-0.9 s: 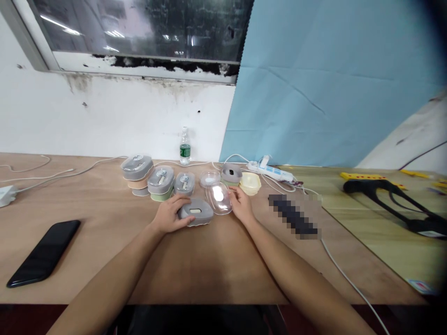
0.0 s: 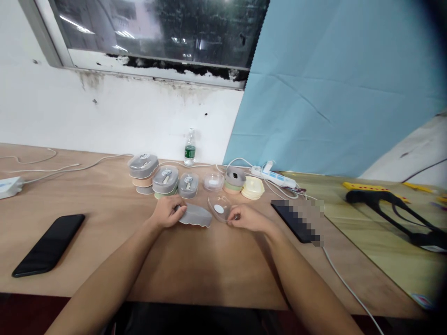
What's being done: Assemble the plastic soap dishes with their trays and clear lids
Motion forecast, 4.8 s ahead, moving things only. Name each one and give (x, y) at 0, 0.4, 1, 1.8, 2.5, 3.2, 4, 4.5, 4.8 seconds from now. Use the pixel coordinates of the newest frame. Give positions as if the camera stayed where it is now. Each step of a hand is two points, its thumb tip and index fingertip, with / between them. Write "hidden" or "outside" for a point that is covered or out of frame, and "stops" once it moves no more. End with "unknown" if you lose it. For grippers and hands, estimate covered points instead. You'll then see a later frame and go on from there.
gray soap dish base: (196, 217) (198, 220) (200, 219) (204, 212) (202, 203) (239, 167) (235, 173) stops
clear soap dish lid: (219, 207) (222, 172) (209, 182) (213, 180) stops
cream soap dish tray: hidden hidden hidden hidden (200, 217) (201, 219) (201, 216) (203, 207) (274, 174)
left hand: (186, 208)/(185, 212) (189, 210)/(189, 215) (192, 214)/(190, 213) (201, 230)/(202, 197) (196, 221)/(197, 196) (198, 225)/(199, 199) (198, 222)/(199, 199) (193, 208)/(195, 197) (194, 208)/(191, 194)
right hand: (229, 223)/(228, 224) (226, 186)/(224, 186) (209, 182)/(209, 180) (206, 221)/(209, 200) (218, 206)/(217, 195) (248, 173)/(245, 175) (240, 178)/(244, 175) (221, 208)/(218, 204) (277, 185)/(275, 187)

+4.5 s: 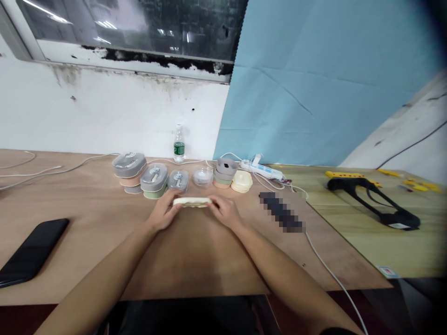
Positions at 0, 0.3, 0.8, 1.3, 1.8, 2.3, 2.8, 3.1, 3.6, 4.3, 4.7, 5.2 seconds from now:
cream soap dish tray: (192, 202) (260, 166) (244, 175) stops
gray soap dish base: (154, 178) (154, 178) (154, 178) (156, 177) (155, 177) (157, 178) (176, 184) (197, 207) (193, 204) stops
clear soap dish lid: (154, 173) (154, 173) (154, 173) (156, 172) (155, 172) (157, 173) (176, 178) (198, 202) (210, 186) (202, 170) stops
left hand: (182, 204)/(184, 193) (183, 204)/(181, 190) (183, 206)/(181, 191) (164, 187)/(155, 175) (161, 188)/(151, 175) (164, 190)/(150, 174) (176, 199)/(167, 177) (191, 223)/(192, 196) (188, 218)/(183, 186) (188, 217)/(185, 193) stops
right hand: (210, 201)/(207, 198) (263, 177)/(261, 179) (249, 181)/(249, 181) (248, 182)/(251, 179) (248, 181)/(252, 179) (248, 181)/(254, 179) (233, 189)/(239, 179) (206, 217)/(204, 190) (218, 193)/(215, 188) (210, 167)/(210, 168) (206, 169)/(207, 171) (209, 172)/(209, 170)

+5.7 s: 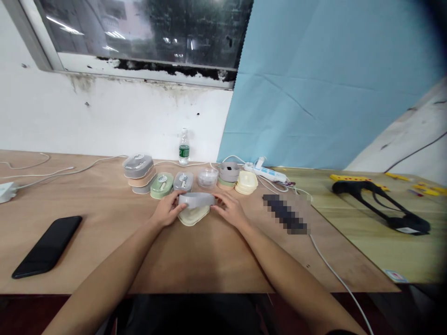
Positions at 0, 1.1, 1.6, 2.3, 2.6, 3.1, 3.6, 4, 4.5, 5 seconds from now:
gray soap dish base: (196, 199) (227, 241) (229, 159) (227, 167) stops
cream soap dish tray: (193, 214) (196, 209) (196, 209) (195, 210) (196, 209) (196, 209) (195, 210) (195, 206) (238, 173) (252, 178)
left hand: (186, 203)/(185, 193) (192, 214)/(192, 204) (192, 214)/(192, 204) (192, 215)/(192, 204) (192, 215)/(192, 204) (192, 215)/(191, 204) (193, 218)/(191, 203) (194, 222)/(190, 197) (188, 206)/(187, 192) (173, 193)/(166, 185)
right hand: (212, 206)/(210, 195) (227, 237)/(226, 235) (242, 163)/(237, 163) (228, 171)/(233, 170) (230, 168)/(236, 168) (235, 166)/(230, 166) (228, 172)/(226, 168) (217, 185)/(214, 179) (248, 185)/(245, 182) (261, 181)/(257, 185)

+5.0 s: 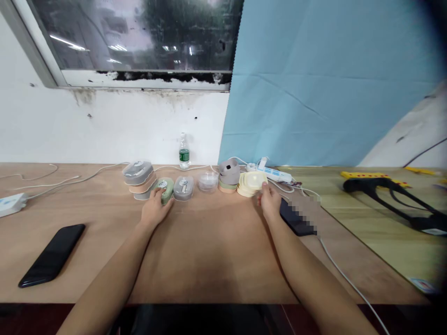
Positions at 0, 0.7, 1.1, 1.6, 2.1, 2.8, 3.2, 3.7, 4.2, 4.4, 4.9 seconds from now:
cream soap dish tray: (254, 181) (245, 181) (239, 181) stops
gray soap dish base: (183, 189) (184, 190) (185, 203) (188, 215) (193, 214) (191, 218) (191, 218) (195, 217) stops
clear soap dish lid: (183, 184) (184, 185) (185, 197) (189, 207) (195, 205) (192, 190) (196, 188) (206, 180) stops
left hand: (173, 199)/(166, 190) (182, 203)/(181, 187) (190, 216)/(191, 202) (193, 216)/(190, 204) (192, 220)/(184, 191) (180, 198)/(178, 193) (185, 199)/(181, 192) (197, 218)/(195, 199) (197, 218)/(194, 198) (198, 223)/(194, 200) (197, 233)/(194, 199)

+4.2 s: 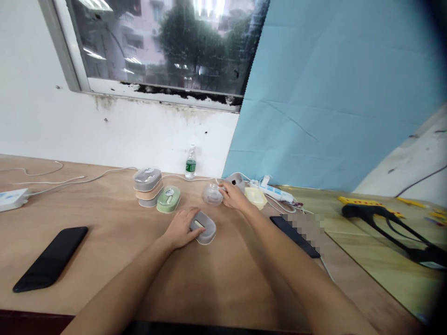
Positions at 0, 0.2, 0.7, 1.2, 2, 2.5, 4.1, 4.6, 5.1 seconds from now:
gray soap dish base: (203, 228) (203, 227) (202, 227) (203, 212) (206, 199) (236, 178) stops
cream soap dish tray: hidden hidden hidden (198, 228) (198, 227) (200, 227) hidden (257, 196) (256, 195)
left hand: (203, 230)/(201, 210) (204, 235)/(200, 211) (202, 246)/(200, 210) (202, 226)/(189, 196) (189, 207)/(190, 203) (200, 225)/(198, 215) (175, 203)/(167, 193) (177, 207)/(171, 196) (179, 208)/(174, 199)
right hand: (221, 189)/(217, 187) (221, 191)/(217, 186) (219, 212)/(215, 203) (213, 229)/(211, 217) (215, 216)/(217, 208) (237, 185)/(240, 179) unknown

